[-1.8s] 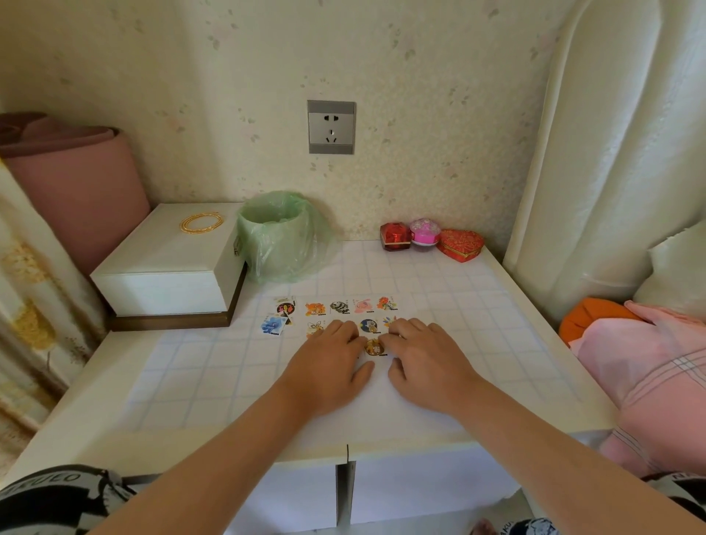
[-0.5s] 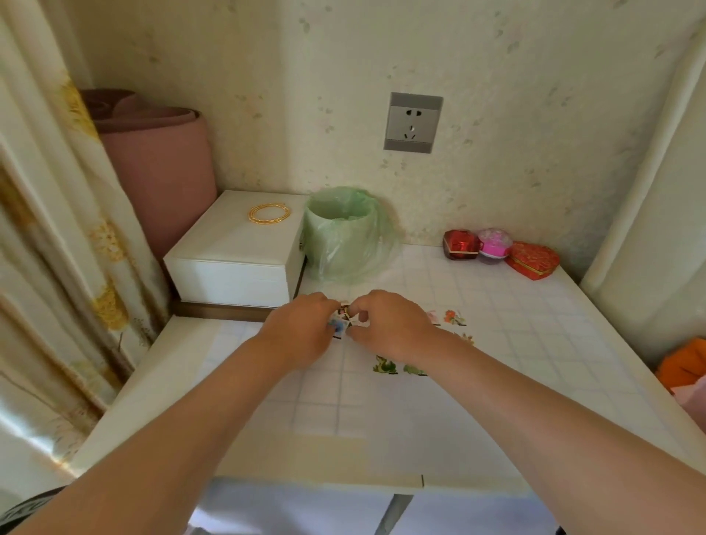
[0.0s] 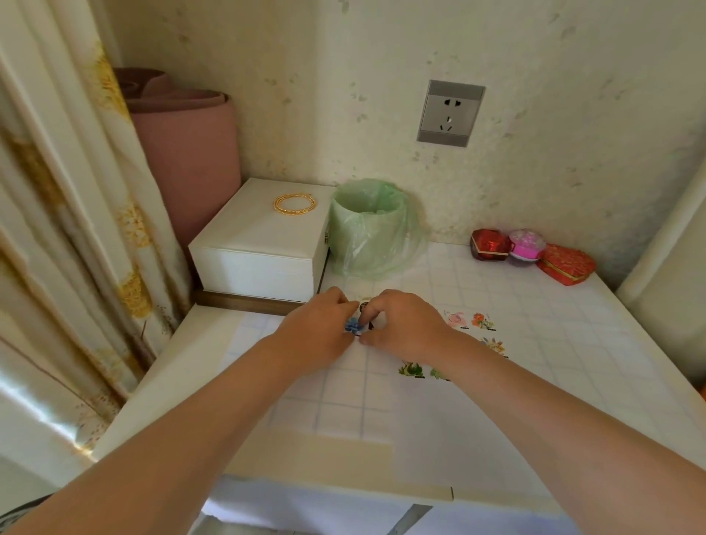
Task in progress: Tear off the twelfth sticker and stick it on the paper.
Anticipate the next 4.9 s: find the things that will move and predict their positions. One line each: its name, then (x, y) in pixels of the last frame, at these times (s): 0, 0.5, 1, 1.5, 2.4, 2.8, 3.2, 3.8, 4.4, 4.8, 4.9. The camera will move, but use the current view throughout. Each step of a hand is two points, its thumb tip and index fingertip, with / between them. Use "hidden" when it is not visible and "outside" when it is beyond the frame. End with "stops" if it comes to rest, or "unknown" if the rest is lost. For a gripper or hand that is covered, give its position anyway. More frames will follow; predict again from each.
blue cartoon sticker: (355, 325) (356, 325) (371, 307) (404, 305) (426, 312) (431, 310) (421, 299) (423, 300) (429, 308) stops
left hand: (355, 327)/(359, 312) (353, 322)/(351, 315) (361, 286)/(354, 281) (394, 299)/(399, 290) (426, 302)/(426, 304) (431, 301)/(432, 303) (424, 294)/(427, 294) (425, 292)/(430, 294) (432, 302)/(438, 307) stops
right hand: (359, 338)/(358, 327) (359, 334)/(356, 318) (377, 304)/(365, 295) (412, 298)/(410, 275) (439, 304)/(439, 309) (442, 303)/(442, 308) (441, 295)/(433, 302) (442, 294)/(433, 300) (443, 304)/(440, 316) (446, 307)/(444, 318) (447, 299)/(442, 308)

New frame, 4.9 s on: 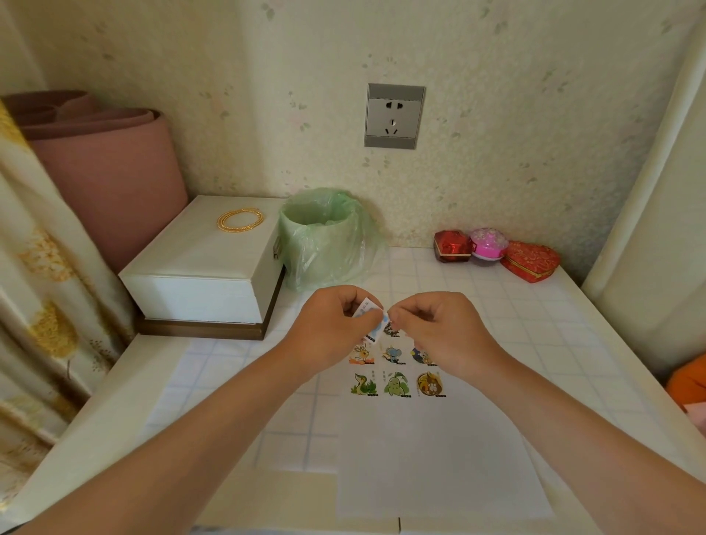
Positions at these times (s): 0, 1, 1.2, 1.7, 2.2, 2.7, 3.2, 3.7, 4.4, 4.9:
blue cartoon sticker: (371, 319) (382, 314) (385, 308) (380, 301) (343, 285) (258, 264) (263, 256) (315, 266) (380, 316) (411, 339)
left hand: (378, 312)/(382, 315) (385, 302)/(370, 285) (381, 300)/(386, 307) (379, 300)/(381, 304) (339, 285)/(341, 289) (235, 269)/(240, 276) (244, 262)/(246, 268) (293, 274)/(294, 281) (353, 327)/(358, 338) (401, 336)/(399, 347)
right hand: (394, 311)/(387, 322) (396, 304)/(391, 322) (396, 303)/(389, 317) (389, 294)/(383, 307) (349, 281)/(345, 284) (326, 236)/(319, 240) (321, 206)/(318, 213) (337, 250)/(335, 250) (392, 299)/(397, 294) (413, 342)/(414, 338)

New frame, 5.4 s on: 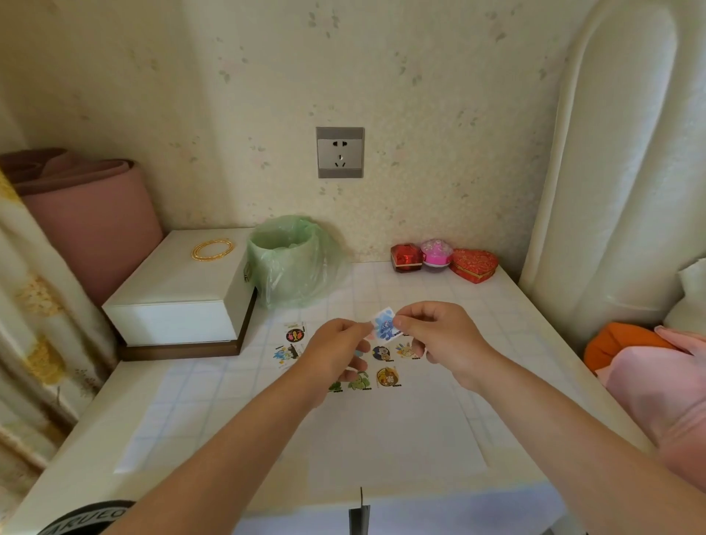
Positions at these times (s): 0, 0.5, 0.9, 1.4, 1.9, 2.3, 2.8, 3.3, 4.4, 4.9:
blue cartoon sticker: (386, 324) (400, 342) (417, 360) (416, 372) stops
left hand: (370, 322)/(369, 334) (382, 341)/(385, 348) (399, 387)/(393, 347) (401, 387)/(392, 347) (401, 389)/(393, 347) (395, 387)/(413, 380) (407, 402)/(407, 382) (402, 402)/(408, 390) (425, 403)/(433, 370) (420, 404)/(421, 370)
right hand: (396, 320)/(394, 323) (410, 331)/(408, 334) (426, 350)/(426, 355) (416, 364)/(423, 364) (415, 367)/(420, 367) (413, 366)/(422, 364) (428, 384)/(419, 385) (438, 385)/(427, 386) (425, 354)/(426, 359) (424, 354)/(426, 356)

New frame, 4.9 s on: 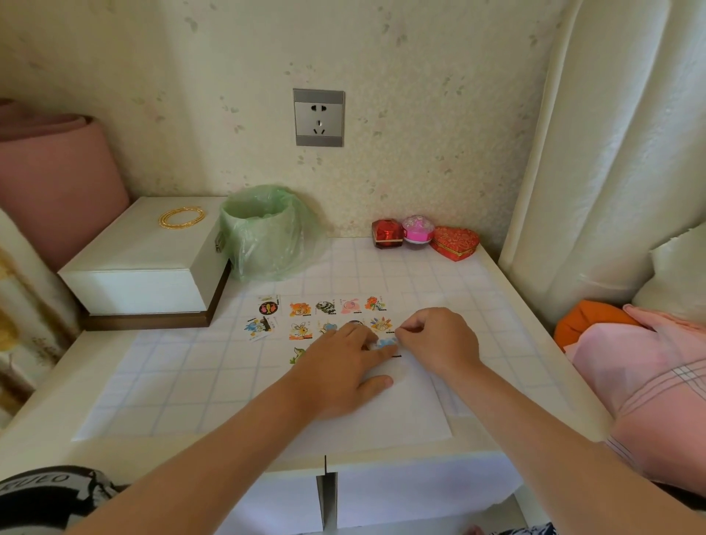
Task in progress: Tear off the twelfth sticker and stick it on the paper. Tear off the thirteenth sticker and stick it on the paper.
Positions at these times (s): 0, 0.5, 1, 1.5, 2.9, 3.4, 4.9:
blue, yellow and black cartoon sticker: (257, 327) (257, 327) (257, 327) (257, 327) (249, 318) (253, 297) (259, 284)
left hand: (389, 375)/(393, 343) (388, 384)/(385, 334) (380, 383)/(378, 356) (373, 373)/(378, 350) (244, 318)/(247, 313) (258, 283)/(255, 278) (264, 274)/(266, 273)
right hand: (398, 328)/(399, 330) (404, 358)/(400, 349) (397, 362)/(394, 339) (398, 359)/(388, 354) (249, 318)/(251, 318) (259, 285)/(257, 285) (271, 271)/(272, 280)

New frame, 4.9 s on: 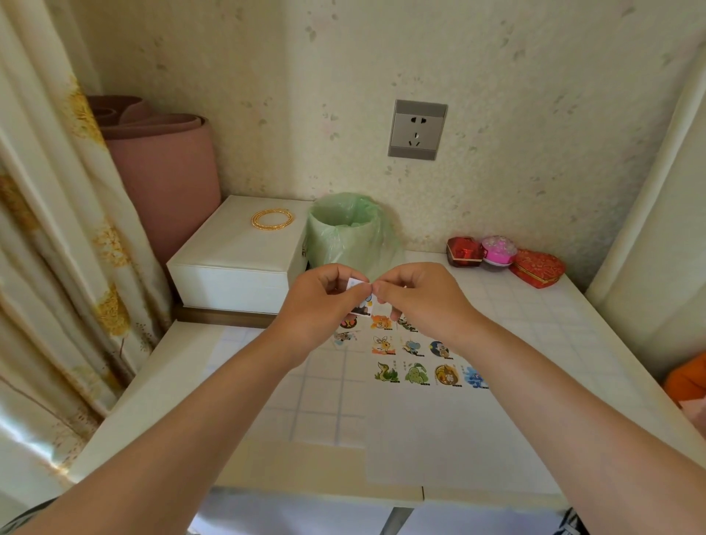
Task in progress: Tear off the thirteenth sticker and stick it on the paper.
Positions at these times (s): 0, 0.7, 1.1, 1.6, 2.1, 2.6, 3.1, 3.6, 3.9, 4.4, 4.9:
blue, yellow and black cartoon sticker: (360, 297) (355, 294) (357, 303) (367, 279) (376, 280) (369, 274) (371, 272) (363, 274) (348, 276) (295, 240) (317, 244)
white sticker backing paper: hidden hidden hidden hidden hidden hidden hidden hidden (356, 278) (364, 195) hidden
left hand: (366, 287)/(367, 286) (362, 287)/(365, 286) (371, 292)/(372, 291) (372, 271)/(360, 250) (374, 272)/(374, 275) (365, 279)/(365, 287) (362, 269)/(369, 278) (358, 273)/(362, 279) (342, 275)/(338, 280) (281, 247)/(287, 261) (304, 255)/(312, 265)
right hand: (374, 285)/(372, 294) (374, 283)/(372, 294) (376, 293)/(371, 305) (383, 268)/(378, 287) (379, 268)/(369, 278) (372, 275)/(363, 286) (381, 269)/(376, 288) (371, 270)/(365, 277) (363, 271)/(360, 278) (352, 194)/(347, 200) (350, 221)/(344, 218)

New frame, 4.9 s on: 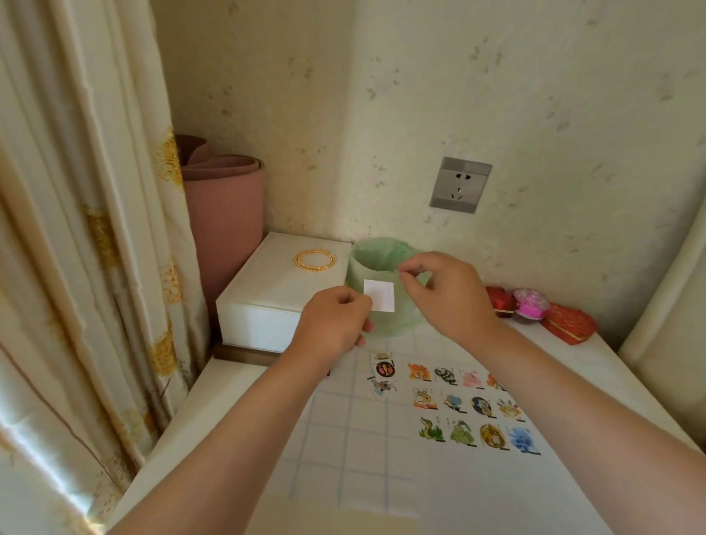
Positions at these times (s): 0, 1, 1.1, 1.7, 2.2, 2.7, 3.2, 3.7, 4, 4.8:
blue, yellow and black cartoon sticker: (378, 296) (456, 378) (460, 386) (449, 414) (457, 423) (451, 467) stops
left hand: (360, 304)/(368, 314) (423, 364)/(422, 373) (440, 379)/(438, 389) (432, 410)/(430, 419) (441, 467)/(433, 399) (447, 492)/(430, 404) (448, 493)/(429, 404) (447, 493)/(433, 409) (443, 497)/(437, 463) (434, 502)/(427, 486)
right hand: (405, 272)/(398, 268) (469, 372)/(465, 375) (473, 384)/(469, 387) (463, 395)/(457, 397) (476, 414)/(471, 420) (451, 449)/(457, 455) (440, 450)/(449, 457) (441, 452)/(445, 457) (440, 449)/(444, 453) (473, 467)/(456, 463)

